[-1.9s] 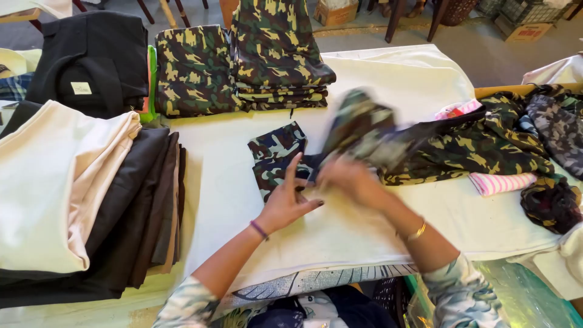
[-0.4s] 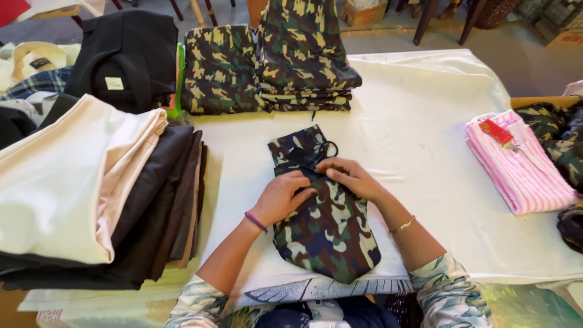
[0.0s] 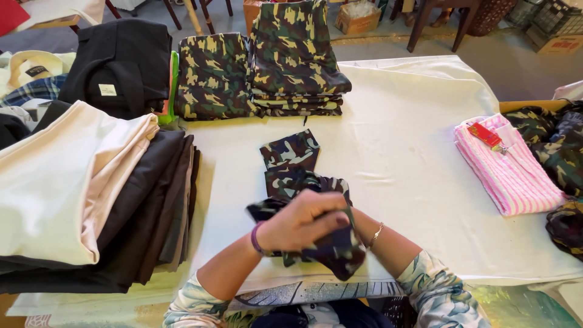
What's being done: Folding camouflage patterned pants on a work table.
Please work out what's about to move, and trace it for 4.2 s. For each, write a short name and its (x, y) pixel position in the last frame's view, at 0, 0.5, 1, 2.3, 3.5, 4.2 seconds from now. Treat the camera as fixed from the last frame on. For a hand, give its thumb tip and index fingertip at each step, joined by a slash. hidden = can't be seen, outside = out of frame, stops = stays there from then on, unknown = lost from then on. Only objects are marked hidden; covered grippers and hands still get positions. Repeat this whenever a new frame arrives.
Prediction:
camouflage pants: (308, 214) (347, 170) (320, 162) (286, 175) (345, 159) (338, 174)
left hand: (346, 218)/(341, 223) (324, 189)/(328, 159) (258, 152)/(256, 133) (233, 126)/(238, 121) (270, 172)/(269, 169) (297, 156)/(286, 150)
right hand: (319, 213)/(306, 208) (391, 130)/(404, 114) (360, 161)/(373, 134) (341, 182)/(332, 176) (387, 153)/(394, 141) (398, 178)/(394, 146)

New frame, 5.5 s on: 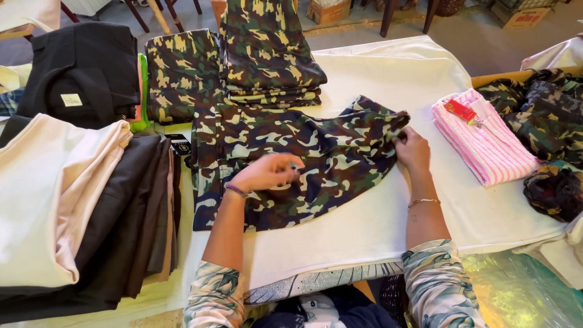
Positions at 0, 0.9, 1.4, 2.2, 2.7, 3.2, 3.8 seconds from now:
camouflage pants: (296, 159) (266, 171) (290, 167) (296, 175) (298, 170) (294, 170) (289, 179)
left hand: (299, 182)/(304, 176) (286, 147)/(285, 131) (311, 160)/(314, 140) (255, 156)/(253, 131) (297, 191)/(289, 152) (298, 215)/(295, 199) (311, 160)/(318, 151)
right hand: (392, 141)/(399, 136) (330, 162)/(327, 152) (364, 151)/(370, 125) (432, 147)/(442, 138) (443, 132)/(451, 137) (434, 140)/(441, 140) (420, 141)/(424, 129)

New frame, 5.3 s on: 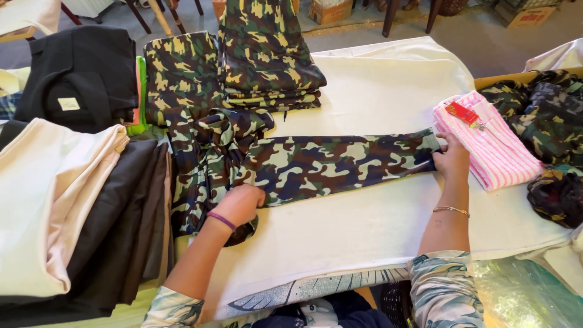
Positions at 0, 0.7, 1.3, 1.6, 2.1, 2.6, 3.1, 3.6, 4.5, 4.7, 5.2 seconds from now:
left hand: (252, 206)/(260, 203) (306, 166)/(301, 143) (304, 165)/(297, 142) (306, 166)/(298, 142) (305, 166)/(297, 142) (305, 165)/(298, 142) (304, 165)/(297, 142) (327, 249)/(329, 239) (275, 290)/(272, 272) (270, 292)/(271, 279) (275, 287)/(273, 273)
right hand: (437, 154)/(438, 135) (346, 155)/(351, 134) (306, 179)/(309, 153) (369, 148)/(381, 129) (310, 174)/(310, 151) (328, 159)/(336, 134) (397, 141)/(417, 127) (353, 152)/(358, 132) (357, 147)/(368, 129) (326, 160)/(333, 137) (363, 146)/(371, 129)

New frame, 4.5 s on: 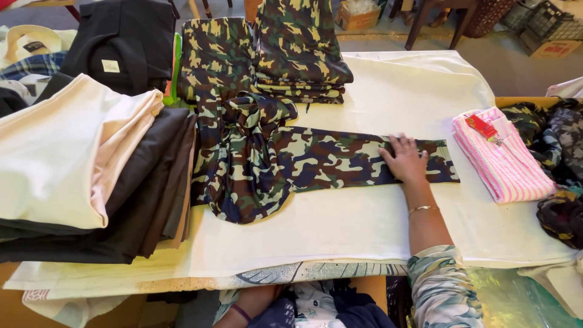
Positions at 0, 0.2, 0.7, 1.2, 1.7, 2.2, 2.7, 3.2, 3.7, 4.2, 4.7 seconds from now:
camouflage pants: (290, 158) (291, 157) (292, 157) (291, 159) (294, 159) (311, 154) (312, 155) (307, 144) (303, 148) (307, 155) (310, 156)
left hand: (281, 277)/(279, 261) (276, 279)/(277, 268) (280, 275)/(279, 262) (277, 250)/(290, 237) (237, 104)/(232, 104) (307, 106)/(317, 88) (294, 123)/(299, 104) (210, 58)/(204, 56) (198, 111)/(198, 106) (327, 183)/(325, 173) (325, 186)/(326, 181)
right hand: (378, 149)/(391, 134) (348, 157)/(356, 137) (384, 149)/(393, 134) (321, 182)/(317, 160) (398, 147)/(411, 135) (393, 148)/(394, 144) (424, 141)/(433, 119) (405, 150)/(403, 144) (473, 130)/(468, 130) (438, 152)/(451, 150) (454, 152)/(462, 148)

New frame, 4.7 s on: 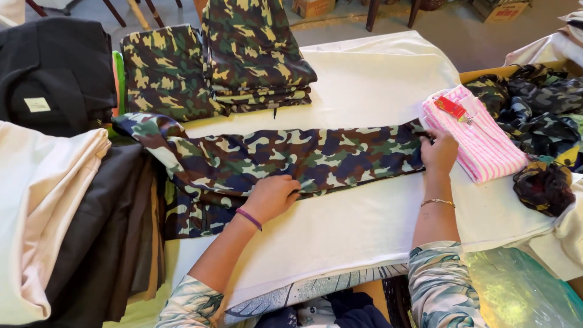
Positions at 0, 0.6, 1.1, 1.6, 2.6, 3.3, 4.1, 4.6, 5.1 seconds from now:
camouflage pants: (278, 164) (278, 166) (278, 166) (277, 165) (279, 166) (281, 165) (333, 154) (337, 158) (338, 158)
left hand: (296, 196)/(296, 190) (314, 200)/(303, 166) (314, 199)/(305, 167) (312, 200)/(304, 168) (314, 201)/(306, 169) (278, 202)/(291, 188) (257, 145)/(256, 132) (255, 124)/(255, 117) (251, 184)/(234, 186)
right hand: (421, 136)/(428, 130) (300, 176)/(298, 151) (360, 138)/(376, 121) (385, 137)/(398, 123) (352, 147)/(344, 131) (325, 176)/(322, 153) (446, 128)/(446, 113) (452, 131)/(452, 119) (446, 129)/(447, 117)

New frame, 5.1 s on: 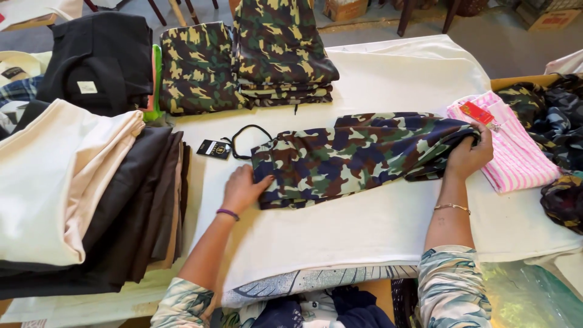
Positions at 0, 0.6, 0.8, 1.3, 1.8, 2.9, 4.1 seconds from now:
camouflage pants: (355, 157) (324, 143) (315, 113) (308, 144) (311, 144) (314, 136) (309, 158)
left hand: (269, 175)/(253, 176) (203, 139)/(191, 106) (195, 107)/(194, 99) (292, 169)/(290, 164) (296, 174)/(298, 171) (275, 142)/(278, 136) (285, 149)/(277, 119)
right hand: (471, 135)/(473, 123) (444, 133)/(441, 122) (461, 133)/(458, 119) (442, 132)/(438, 123) (449, 133)/(448, 123) (540, 96)/(520, 93) (383, 148)/(390, 133)

